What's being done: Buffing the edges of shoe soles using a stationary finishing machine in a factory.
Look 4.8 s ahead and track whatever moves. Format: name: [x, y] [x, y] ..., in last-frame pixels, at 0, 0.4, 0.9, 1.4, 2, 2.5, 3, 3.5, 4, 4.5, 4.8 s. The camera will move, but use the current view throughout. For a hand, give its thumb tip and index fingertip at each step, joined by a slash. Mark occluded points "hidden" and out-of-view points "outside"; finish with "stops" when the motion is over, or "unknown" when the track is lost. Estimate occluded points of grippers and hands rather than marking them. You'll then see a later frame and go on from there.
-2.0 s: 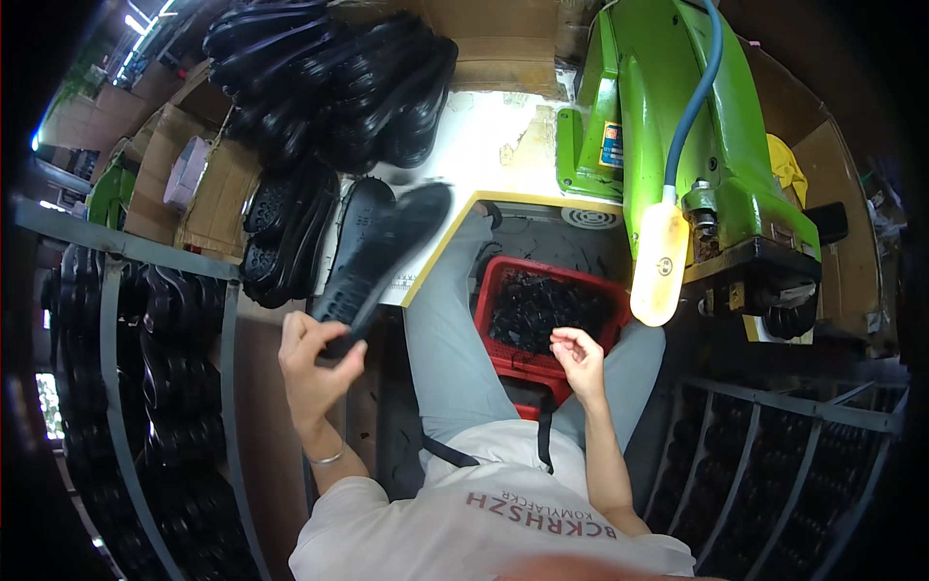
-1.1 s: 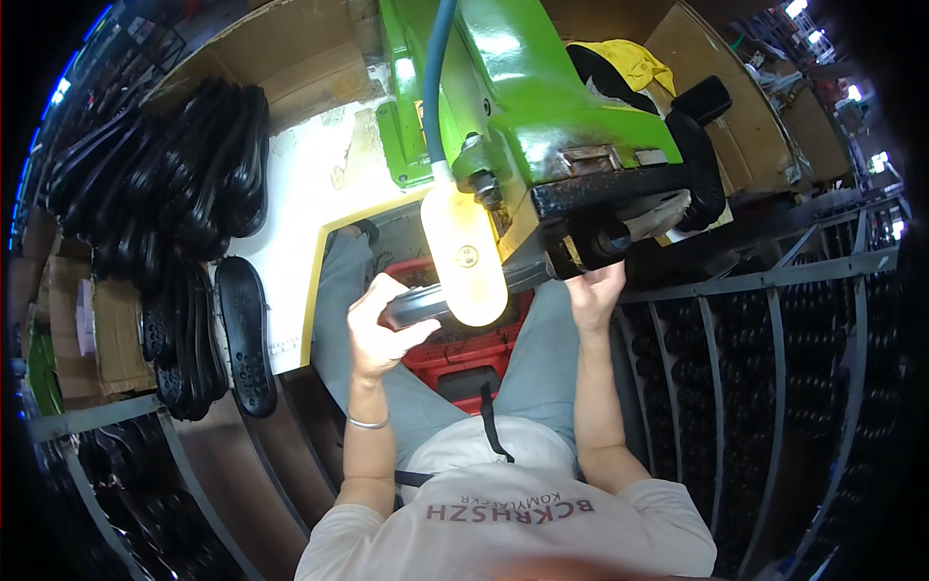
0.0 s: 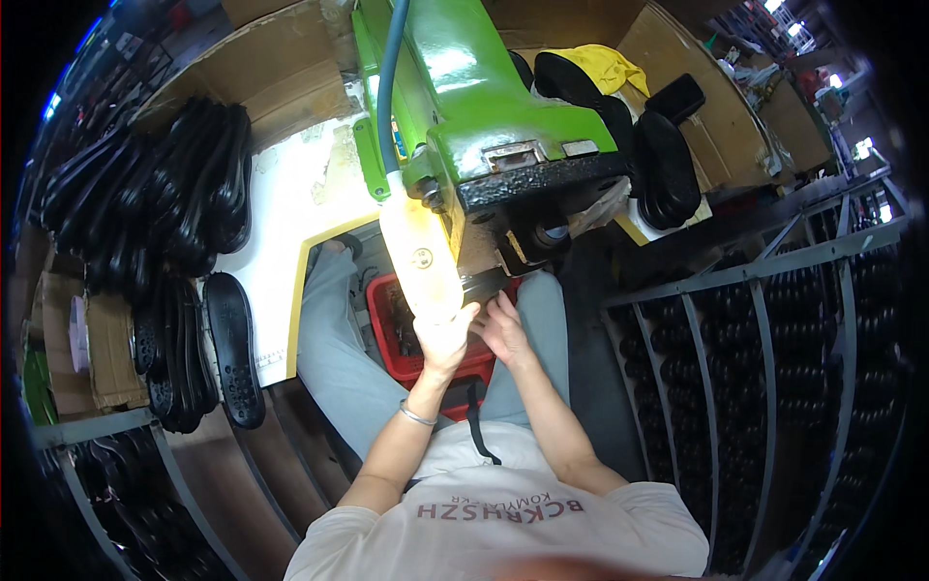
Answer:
black shoe sole: [473, 288] [495, 282] [441, 302] [469, 287] [481, 283] [457, 291] [486, 325] [542, 317] [592, 296] [634, 136] [613, 127]
left hand: [475, 305]/[456, 285] [464, 307]/[440, 275] [359, 340]/[335, 330] [436, 302]/[422, 285] [475, 296]/[457, 283] [381, 329]/[362, 297] [469, 346]/[454, 316] [501, 333]/[499, 322] [452, 299]/[453, 306] [508, 335]/[502, 317] [279, 409]/[236, 376]
right hand: [490, 301]/[486, 280] [550, 271]/[573, 247] [496, 299]/[524, 259] [471, 297]/[495, 259] [535, 274]/[552, 262] [489, 292]/[538, 256] [533, 339]/[545, 308] [620, 335]/[619, 308] [667, 338]/[674, 310] [619, 178]/[635, 166] [613, 184]/[622, 172]

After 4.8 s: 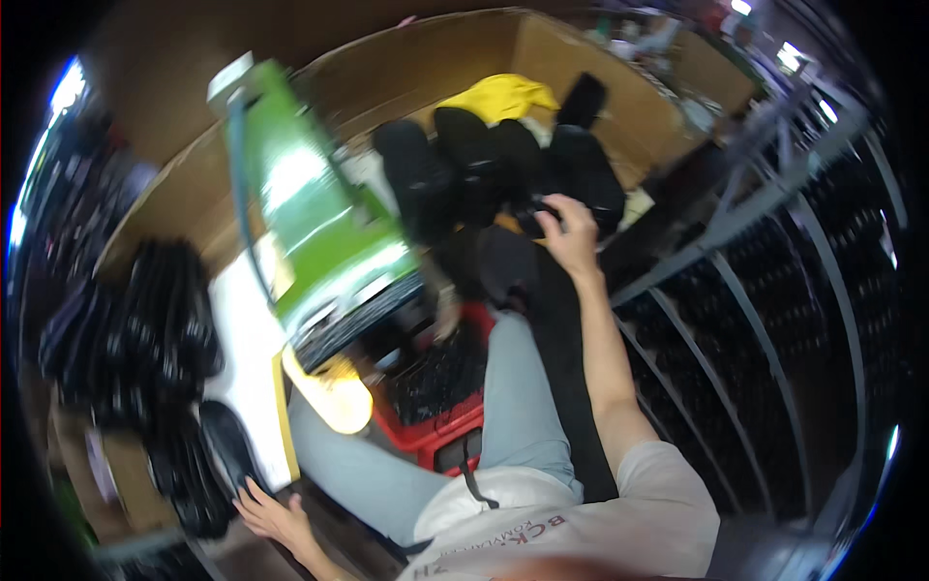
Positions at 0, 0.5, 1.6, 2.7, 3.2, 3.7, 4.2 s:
black shoe sole: [232, 453] [368, 431] [394, 381] [446, 346] [402, 386] [457, 342] [452, 342]
left hand: [297, 498]/[251, 476] [359, 475]/[337, 463] [379, 398]/[365, 387] [407, 379]/[383, 365] [379, 416]/[350, 407] [457, 358]/[424, 351] [404, 378]/[388, 371]
right hand: [546, 217]/[552, 201] [442, 373]/[447, 329] [437, 356]/[443, 329] [506, 316]/[537, 276] [481, 338]/[500, 288] [503, 313]/[507, 288] [522, 308]/[555, 264]

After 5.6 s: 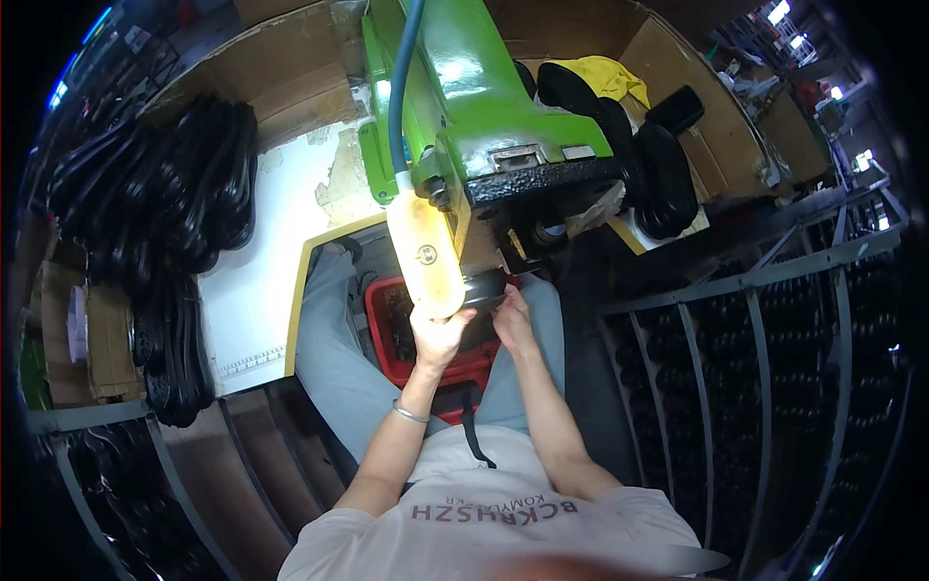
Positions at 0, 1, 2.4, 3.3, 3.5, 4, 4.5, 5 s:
black shoe sole: [476, 289] [454, 317] hidden hidden hidden hidden hidden hidden
black shoe sole: [147, 327] hidden [142, 350] [449, 310] [499, 283] [428, 300] [451, 300] [470, 289]
left hand: [476, 310]/[455, 287] [412, 351]/[394, 343] [191, 381]/[160, 372] [399, 354]/[372, 337] [450, 314]/[419, 293] [378, 333]/[352, 311] [436, 309]/[423, 292] [465, 302]/[448, 286]
right hand: [502, 295]/[497, 284] [497, 299]/[526, 275] [657, 217]/[672, 202] [525, 292]/[542, 248] [562, 268]/[596, 232] [490, 282]/[534, 230] [449, 302]/[494, 256] [486, 303]/[486, 282]

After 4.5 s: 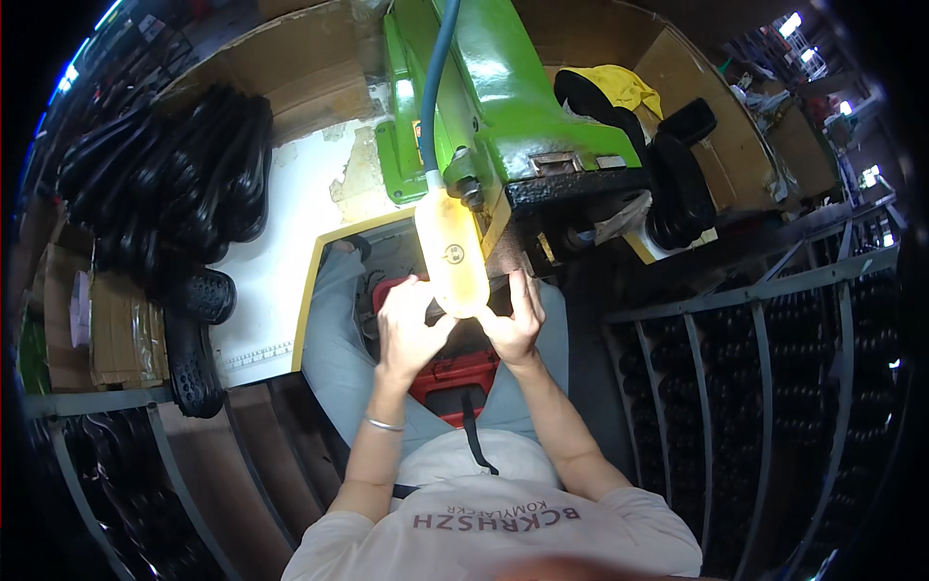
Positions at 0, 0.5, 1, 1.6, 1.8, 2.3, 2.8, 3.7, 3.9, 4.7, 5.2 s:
black shoe sole: [467, 301] [480, 292] [510, 283] [417, 307] [450, 299] [486, 292] [523, 292] [515, 296] [524, 286] [524, 285] [506, 290]
left hand: [449, 310]/[437, 292] [478, 305]/[461, 288] [455, 310]/[435, 288] [363, 336]/[342, 326] [416, 315]/[400, 303] [489, 307]/[464, 287] [498, 310]/[479, 296] [484, 329]/[467, 291] [507, 315]/[489, 286] [502, 317]/[481, 280] [423, 322]/[413, 295]
right hand: [462, 304]/[510, 259] [497, 306]/[497, 286] [573, 281]/[609, 252] [480, 304]/[503, 269] [492, 300]/[505, 272] [495, 301]/[498, 285] [557, 295]/[560, 283] [571, 290]/[573, 263] [579, 280]/[584, 258] [578, 273]/[591, 247] [540, 289]/[585, 253]

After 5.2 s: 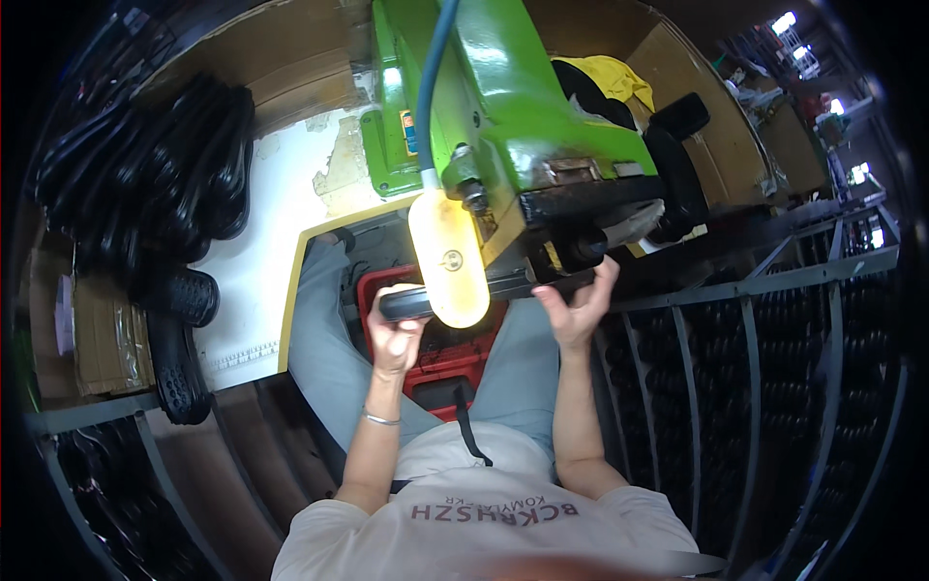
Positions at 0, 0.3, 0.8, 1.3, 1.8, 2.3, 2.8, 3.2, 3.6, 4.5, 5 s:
black shoe sole: [496, 288] [469, 329] [508, 292] [518, 267] [472, 308] [682, 170] stops
black shoe sole: [176, 290] [176, 290] [176, 290] [176, 290] [176, 290] [176, 290] [176, 290] [157, 322] [317, 346] [427, 300] [463, 290]
left hand: [412, 320]/[401, 292] [471, 348]/[452, 317] [456, 320]/[430, 301] [465, 295]/[445, 280] [398, 330]/[372, 316] [642, 457]/[652, 436] [610, 503]/[631, 480] [230, 317]/[207, 296] [336, 398]/[305, 379] [369, 326]/[339, 304] [463, 313]/[445, 282]
right hand: [532, 286]/[578, 249] [464, 356]/[477, 297] [601, 308]/[589, 265] [614, 270]/[611, 232] [547, 326]/[563, 289] [714, 220]/[712, 204] [712, 217]/[710, 198] [658, 273]/[653, 262] [484, 319]/[486, 276] [484, 292]/[546, 238] [466, 295]/[503, 262]

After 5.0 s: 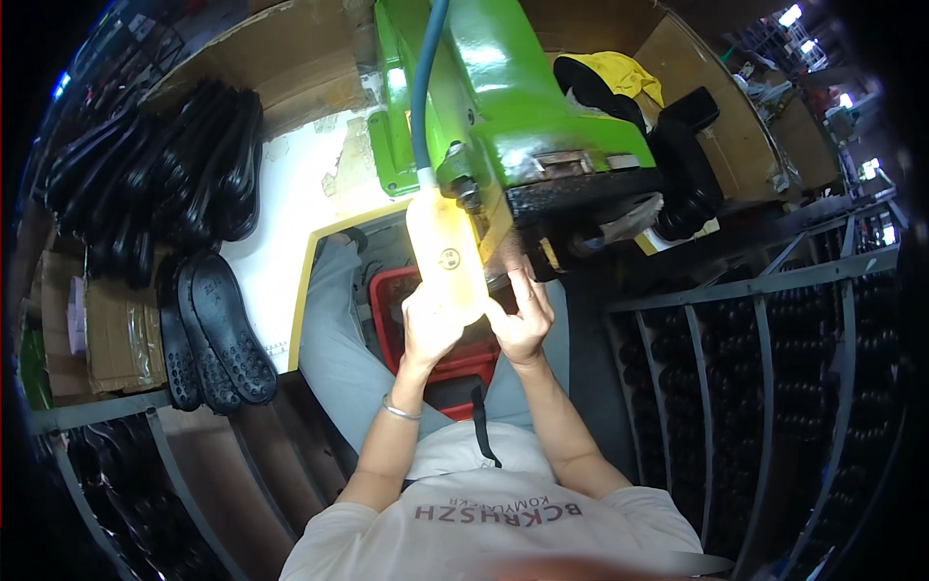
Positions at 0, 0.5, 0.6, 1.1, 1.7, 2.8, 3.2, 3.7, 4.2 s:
black shoe sole: [472, 288] [491, 291] [508, 285] [460, 294] [483, 285] [490, 329] [677, 161] [656, 148] hidden
black shoe sole: [231, 327] [231, 327] [231, 327] [231, 327] [231, 327] [231, 327] [231, 327] [237, 317] [356, 328]
left hand: [474, 312]/[456, 280] [478, 300]/[458, 282] [475, 301]/[450, 275] [379, 323]/[357, 311] [475, 295]/[457, 271] [459, 368]/[449, 365] [440, 342]/[442, 331] [281, 378]/[254, 356] [344, 391]/[320, 370]
right hand: [476, 293]/[513, 260] [526, 296]/[531, 275] [545, 285]/[560, 264] [524, 293]/[555, 254] [484, 294]/[500, 258] [508, 332]/[538, 277] [675, 193]/[683, 159] [643, 173]/[652, 159] [559, 266]/[565, 246]

